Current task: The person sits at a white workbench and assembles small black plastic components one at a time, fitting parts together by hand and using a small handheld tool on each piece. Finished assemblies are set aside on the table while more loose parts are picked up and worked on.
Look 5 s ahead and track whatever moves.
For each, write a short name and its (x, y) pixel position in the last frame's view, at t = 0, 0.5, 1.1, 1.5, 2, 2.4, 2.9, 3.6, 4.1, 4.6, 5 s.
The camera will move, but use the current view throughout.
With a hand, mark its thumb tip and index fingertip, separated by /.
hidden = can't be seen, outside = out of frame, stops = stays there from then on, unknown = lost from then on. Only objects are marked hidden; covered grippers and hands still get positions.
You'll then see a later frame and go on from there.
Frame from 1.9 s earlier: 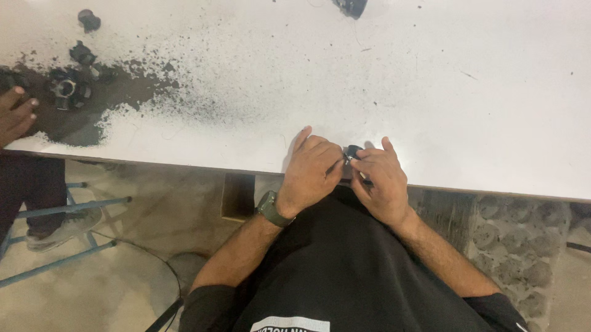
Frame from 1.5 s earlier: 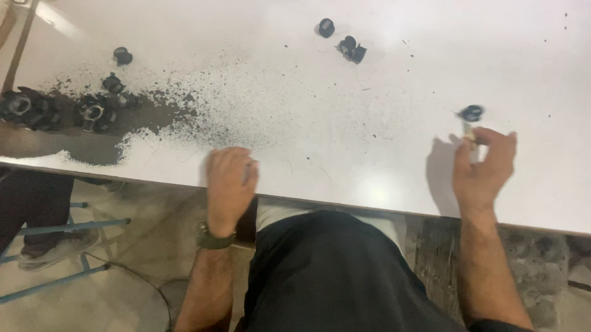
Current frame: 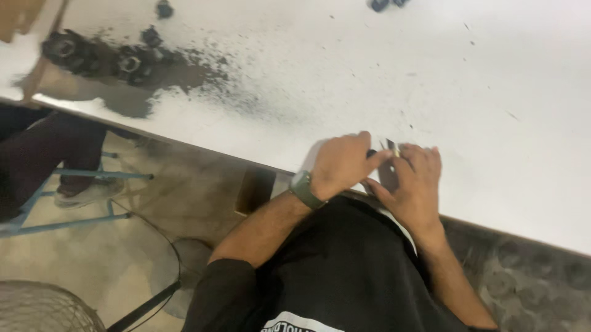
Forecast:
small blade tool with taped handle: (393, 148) (389, 153) (392, 156) (393, 155) (382, 179) (381, 180) (382, 181) (379, 183) (380, 181) (407, 154) (394, 154)
left hand: (387, 156)/(362, 155) (371, 175)/(370, 155) (365, 176)/(366, 167) (374, 186)/(366, 163) (365, 172)/(366, 162) (365, 170)/(365, 161) (370, 172)/(372, 166) (365, 169)/(365, 163) (363, 170)/(365, 165) (330, 139)/(320, 120) (365, 169)/(365, 163)
right hand: (371, 183)/(390, 160) (373, 179)/(385, 160) (376, 176)/(388, 164) (372, 178)/(389, 163) (379, 184)/(387, 175) (379, 181)/(384, 174) (378, 181)/(383, 175) (377, 186)/(381, 181) (377, 184)/(376, 179) (387, 180)/(399, 162) (373, 176)/(385, 161)

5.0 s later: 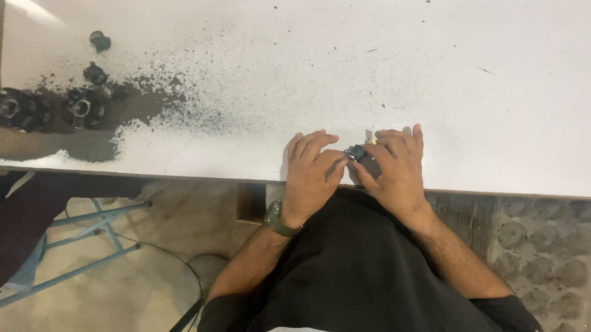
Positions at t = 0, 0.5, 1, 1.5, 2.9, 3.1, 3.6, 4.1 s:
small blade tool with taped handle: (371, 138) (371, 140) (370, 140) (373, 167) (441, 125) (437, 121) (434, 120) (367, 129)
small black plastic component: hidden hidden hidden hidden outside outside (353, 85) (343, 150)
left hand: (345, 161)/(343, 155) (346, 164)/(348, 159) (344, 161)/(343, 156) (347, 166)/(342, 165) (280, 90)/(271, 74) (331, 6)/outside (350, 94)/(356, 80) (346, 168)/(343, 146)
right hand: (355, 165)/(364, 147) (357, 168)/(365, 149) (358, 169)/(365, 150) (368, 174)/(373, 166) (443, 136)/(451, 125) (439, 131)/(445, 119) (443, 137)/(435, 128) (366, 159)/(362, 137)

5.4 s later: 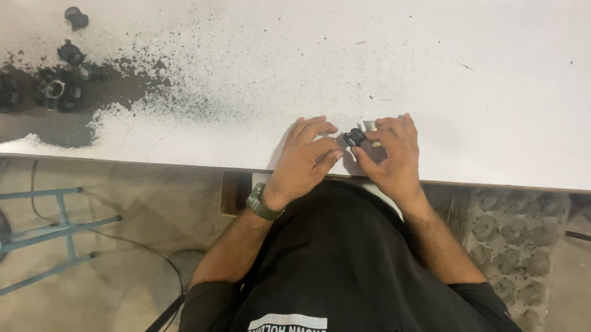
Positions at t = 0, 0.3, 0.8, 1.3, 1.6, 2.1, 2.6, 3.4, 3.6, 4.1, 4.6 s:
small blade tool with taped handle: (369, 126) (370, 128) (364, 152) (358, 156) (357, 155) (356, 156) (358, 158) (352, 155) (352, 155) (358, 145) (363, 112)
left hand: (340, 155)/(338, 151) (332, 159)/(328, 157) (342, 153)/(335, 137) (339, 149)/(337, 140) (337, 148)/(339, 142) (343, 147)/(343, 138) (338, 147)/(336, 142) (336, 147)/(336, 140) (335, 147)/(336, 140) (320, 142)/(317, 138) (326, 137)/(317, 113)
right hand: (355, 150)/(367, 140) (352, 151)/(363, 139) (359, 156)/(367, 145) (353, 157)/(358, 149) (354, 156)/(357, 150) (353, 157)/(356, 151) (354, 157)/(359, 152) (351, 157)/(353, 154) (352, 156)/(353, 152) (360, 157)/(357, 152) (347, 147)/(357, 122)

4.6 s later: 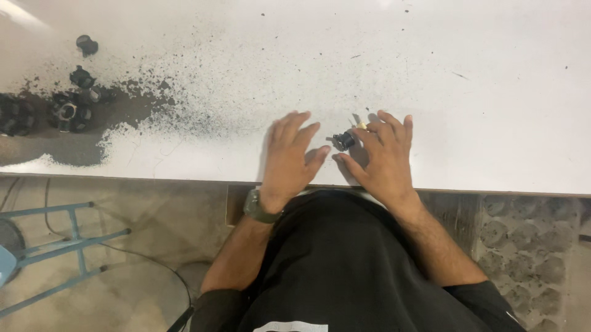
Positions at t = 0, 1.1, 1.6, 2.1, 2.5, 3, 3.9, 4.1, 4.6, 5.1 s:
small blade tool with taped handle: (360, 124) (352, 134) (351, 134) (351, 135) (355, 129) (367, 158) (349, 167) (348, 168) (348, 165) (501, 117)
small black plastic component: (344, 141) (347, 149) (345, 151) (341, 151) (342, 151) (342, 150) (341, 150) (341, 150) (341, 148) (583, 8)
left hand: (325, 149)/(315, 127) (338, 153)/(338, 149) (338, 147)/(335, 141) (324, 155)/(322, 151) (328, 159)/(323, 143) (343, 177)/(341, 158) (331, 158)/(328, 154) (332, 158)/(330, 152) (323, 155)/(322, 150) (266, 148)/(264, 145)
right hand: (346, 158)/(354, 133) (343, 163)/(350, 142) (344, 164)/(349, 143) (342, 165)/(346, 144) (340, 165)/(349, 141) (361, 165)/(373, 155) (346, 167)/(347, 160) (346, 166)/(345, 160) (347, 166)/(345, 160) (498, 125)/(507, 118)

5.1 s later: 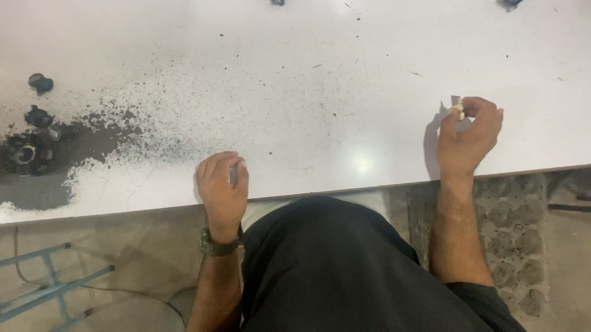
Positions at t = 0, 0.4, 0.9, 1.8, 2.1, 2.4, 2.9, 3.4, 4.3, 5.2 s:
small blade tool with taped handle: (458, 108) (427, 122) (387, 127) (351, 136) (330, 139) (333, 144) (336, 146) (335, 172) stops
small black plastic component: (278, 2) (278, 2) (278, 2) (304, 150) (315, 157) (320, 156) (322, 157) (322, 158) (325, 156) (321, 158)
left hand: (240, 165)/(238, 163) (162, 172)/(131, 159) (275, 18)/outside (299, 160)/(305, 138) (308, 166)/(317, 142) (313, 167)/(316, 139) (310, 169)/(311, 162) (313, 169)/(311, 161) stops
right hand: (456, 115)/(463, 108) (426, 126)/(436, 116) (387, 132)/(396, 119) (357, 152)/(350, 141) (322, 172)/(327, 147) (325, 169)/(330, 152) (325, 170)/(333, 153) (332, 177)/(336, 166) stops

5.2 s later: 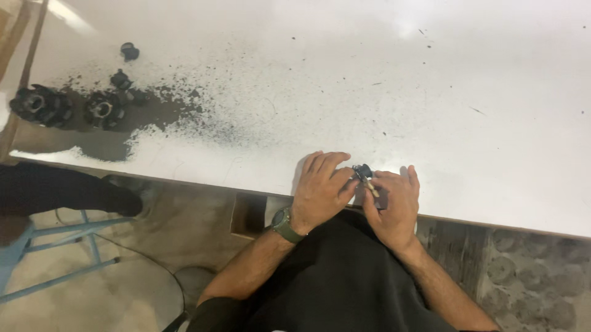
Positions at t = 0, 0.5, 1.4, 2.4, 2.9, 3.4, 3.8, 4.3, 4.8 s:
small blade tool with taped handle: (370, 186) (371, 190) (369, 190) stops
right hand: (368, 190)/(375, 181) (368, 193)/(373, 183) (366, 192)/(369, 186) (364, 192)/(371, 186) (366, 191)/(371, 187) (364, 191)/(371, 187) (364, 198)/(368, 194) stops

